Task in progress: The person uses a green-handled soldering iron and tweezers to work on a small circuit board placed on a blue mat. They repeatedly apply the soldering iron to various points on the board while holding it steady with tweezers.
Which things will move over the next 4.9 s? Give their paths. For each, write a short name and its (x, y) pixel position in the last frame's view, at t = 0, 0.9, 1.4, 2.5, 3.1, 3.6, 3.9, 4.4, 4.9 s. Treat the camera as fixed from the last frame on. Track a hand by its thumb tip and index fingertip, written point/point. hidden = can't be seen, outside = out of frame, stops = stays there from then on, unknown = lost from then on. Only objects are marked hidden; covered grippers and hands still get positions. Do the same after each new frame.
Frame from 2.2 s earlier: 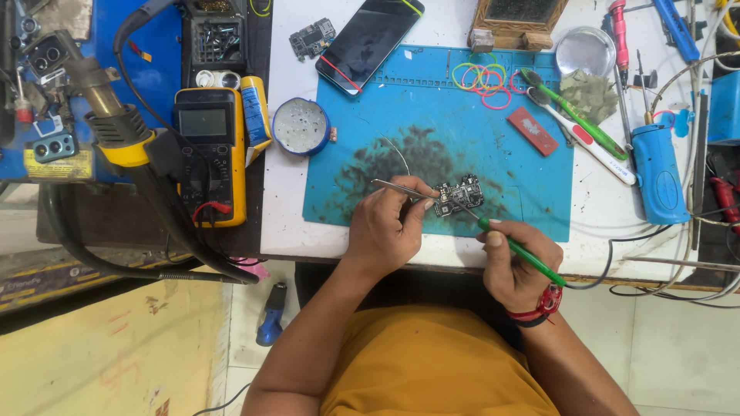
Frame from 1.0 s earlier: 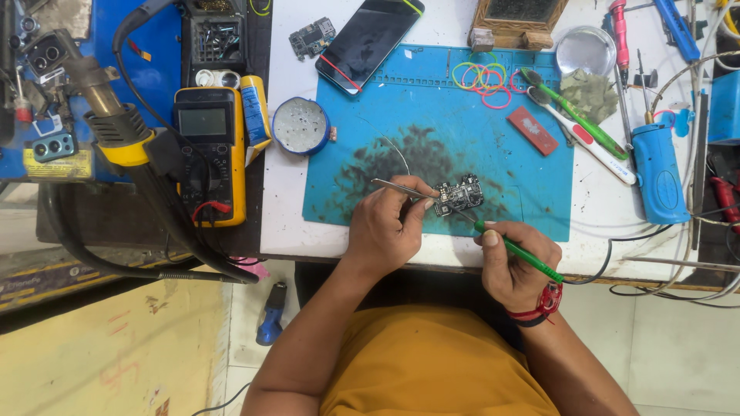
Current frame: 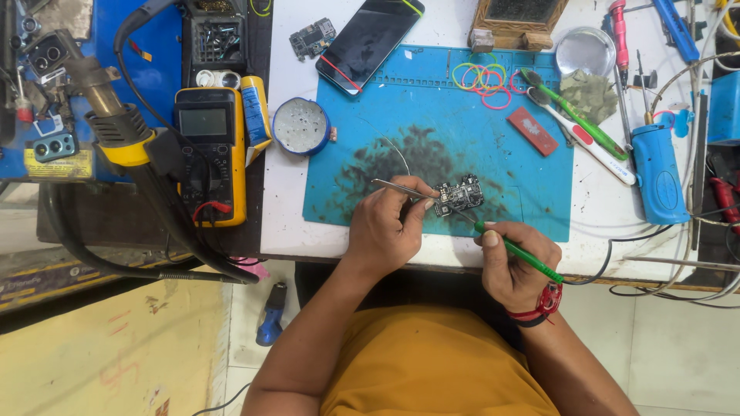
green-handled soldering iron: (511, 246) (510, 247) (510, 248) (505, 244) (492, 234) (467, 205) (466, 187) (482, 193) (483, 195)
metal tweezers: (406, 190) (407, 189) (406, 190) (405, 188) (405, 190) (401, 189) (369, 189) (264, 130) (267, 126)
small black circuit board: (459, 196) (459, 196) (459, 196) (459, 196) (458, 197) (432, 185) (427, 172) stops
left hand: (429, 200)/(428, 191) (427, 201)/(427, 191) (428, 199)/(426, 191) (427, 198)/(426, 190) (425, 201)/(424, 191) (423, 203)/(423, 193) (402, 190)/(397, 180) (292, 123)/(283, 114) (296, 116)/(290, 111)
right hand: (492, 227)/(491, 226) (491, 228)/(492, 226) (491, 230)/(491, 229) (485, 222)/(485, 211) (479, 221)/(471, 210) (445, 222)/(453, 178) (431, 207)/(454, 156) (439, 203)/(472, 166) (440, 205)/(475, 168)

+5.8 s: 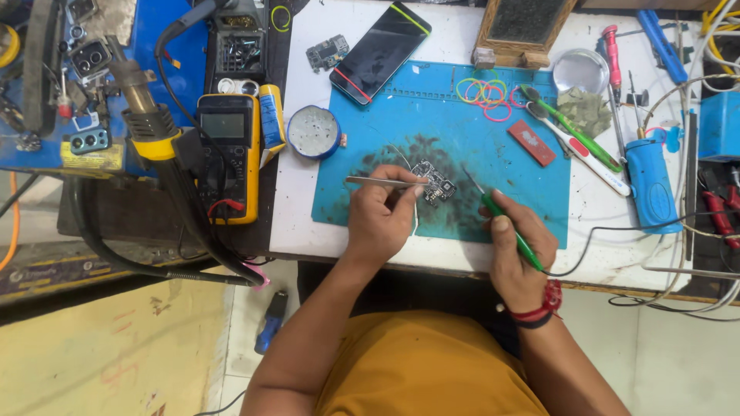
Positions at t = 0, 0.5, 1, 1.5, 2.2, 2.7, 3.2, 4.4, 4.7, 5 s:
green-handled soldering iron: (505, 223) (504, 232) (503, 232) (499, 231) stops
metal tweezers: (387, 181) (406, 187) (407, 189) stops
left hand: (418, 186)/(414, 180) (433, 186)/(430, 179) (434, 189)/(431, 182) stops
right hand: (496, 215)/(495, 194) (491, 223)/(500, 217) (487, 221)/(496, 216) (486, 222)/(494, 216) (484, 224)/(490, 219) stops

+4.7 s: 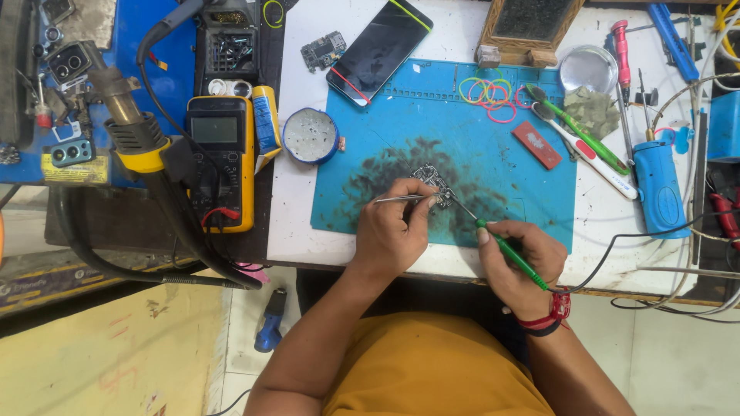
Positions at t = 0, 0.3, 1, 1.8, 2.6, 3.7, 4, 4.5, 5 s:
green-handled soldering iron: (501, 243) (500, 242) (498, 240) (463, 202) (472, 189) (520, 234) stops
metal tweezers: (406, 199) (406, 199) (404, 197) (366, 197) (376, 193) (404, 200) stops
left hand: (430, 199)/(428, 192) (429, 199)/(427, 192) (427, 197)/(424, 191) (395, 192)/(380, 183) (409, 194)/(400, 182) (431, 202)/(426, 197) stops
right hand: (485, 233)/(492, 227) (484, 232)/(491, 227) (484, 231)/(491, 225) (445, 213)/(443, 178) (439, 215)/(456, 164) (501, 221)/(505, 221) stops

